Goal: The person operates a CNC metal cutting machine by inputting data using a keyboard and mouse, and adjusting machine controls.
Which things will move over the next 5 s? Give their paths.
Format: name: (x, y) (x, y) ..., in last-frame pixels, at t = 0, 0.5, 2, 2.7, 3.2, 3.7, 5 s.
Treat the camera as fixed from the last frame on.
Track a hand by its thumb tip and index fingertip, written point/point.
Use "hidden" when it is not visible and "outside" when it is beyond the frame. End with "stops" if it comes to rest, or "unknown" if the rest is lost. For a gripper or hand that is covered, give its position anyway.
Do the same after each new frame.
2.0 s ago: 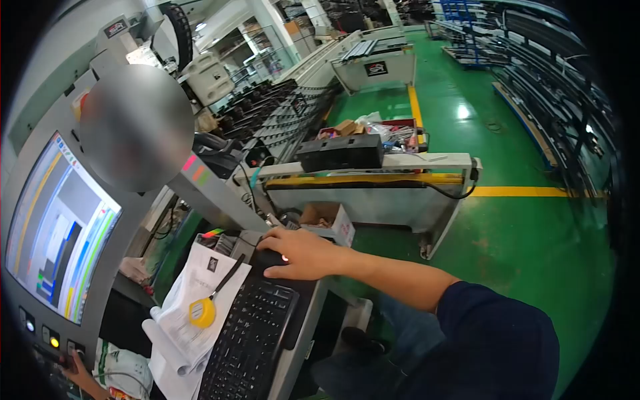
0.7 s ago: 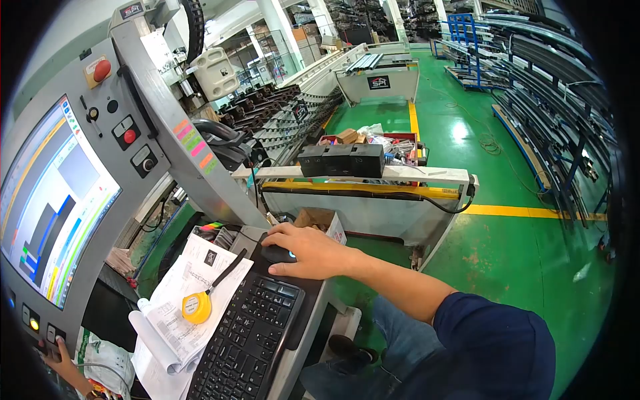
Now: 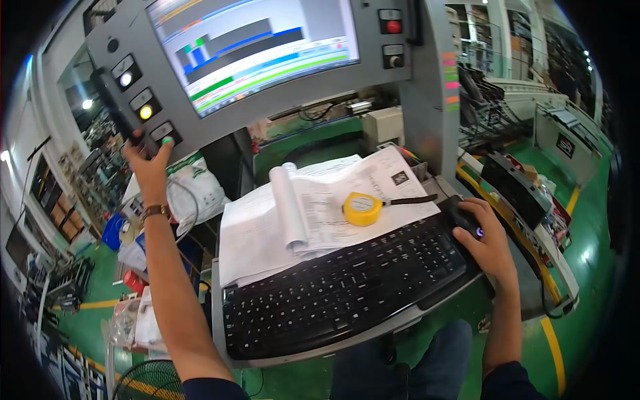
left hand: (167, 140)/(140, 130) (167, 140)/(140, 130) (145, 143)/(126, 132) unknown

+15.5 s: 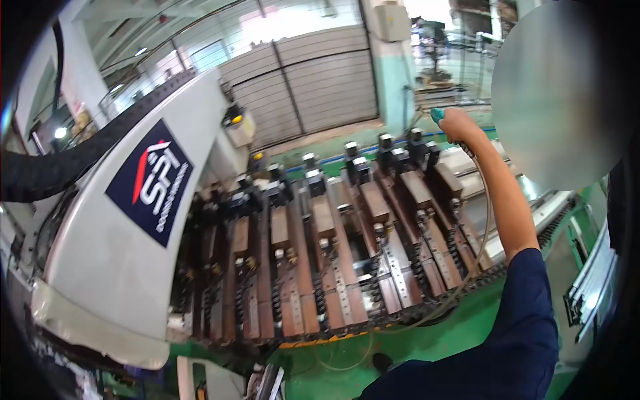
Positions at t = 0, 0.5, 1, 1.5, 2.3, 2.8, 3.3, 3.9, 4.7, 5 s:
teal air blow gun: hidden (221, 189) (265, 211) (251, 343) (168, 391) hidden hidden hidden hidden hidden
black clamp block with silver top: hidden hidden hidden hidden hidden hidden hidden (417, 136) (409, 148) (410, 148)

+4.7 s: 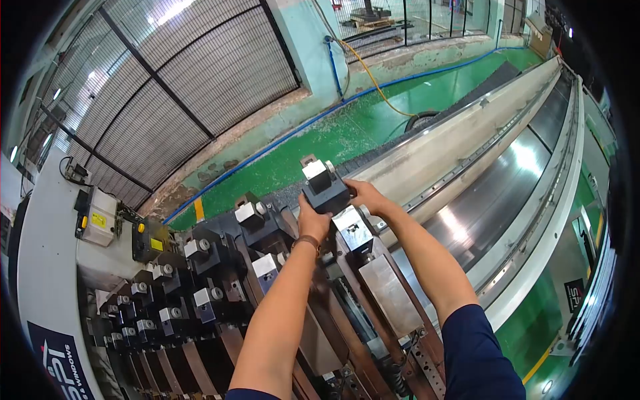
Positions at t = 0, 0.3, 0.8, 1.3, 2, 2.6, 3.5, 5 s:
left hand: (330, 210)/(304, 190) (329, 214)/(302, 192) (327, 212)/(303, 193) (329, 220)/(304, 199) (243, 268)/(223, 245) (273, 253)/(247, 230) (183, 288)/(166, 267) (226, 286)/(204, 266)
right hand: (347, 207)/(336, 182) (348, 206)/(337, 181) (348, 204)/(339, 182) (348, 208)/(341, 184) (306, 224)/(293, 199) (287, 244)/(282, 215) (244, 274)/(235, 237) (244, 278)/(244, 250)

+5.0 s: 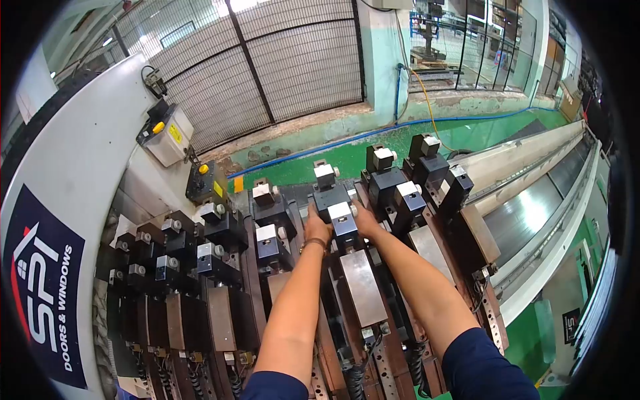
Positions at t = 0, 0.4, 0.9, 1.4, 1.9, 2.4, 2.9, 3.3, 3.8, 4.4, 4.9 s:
black clamp block with silver top: (267, 203) (267, 203) (267, 203) (267, 203) (267, 203) (276, 206) (279, 209) (268, 205) stops
left hand: (330, 224)/(309, 202) (327, 236)/(303, 205) (324, 219)/(309, 198) (329, 224)/(310, 199) (246, 217)/(230, 201) (274, 231)/(259, 212) (278, 238)/(260, 218) (259, 253)/(248, 230) (204, 250)/(191, 235) (228, 245)/(216, 225) (225, 246)/(217, 231)
right hand: (346, 221)/(352, 196) (358, 210)/(354, 198) (360, 188)/(345, 191) (360, 189)/(345, 192) (310, 188)/(298, 185) (299, 203)/(292, 203) (304, 211)/(297, 209) (307, 211)/(303, 206) (238, 220)/(231, 215) (248, 217)/(243, 218) (251, 222)/(243, 222)

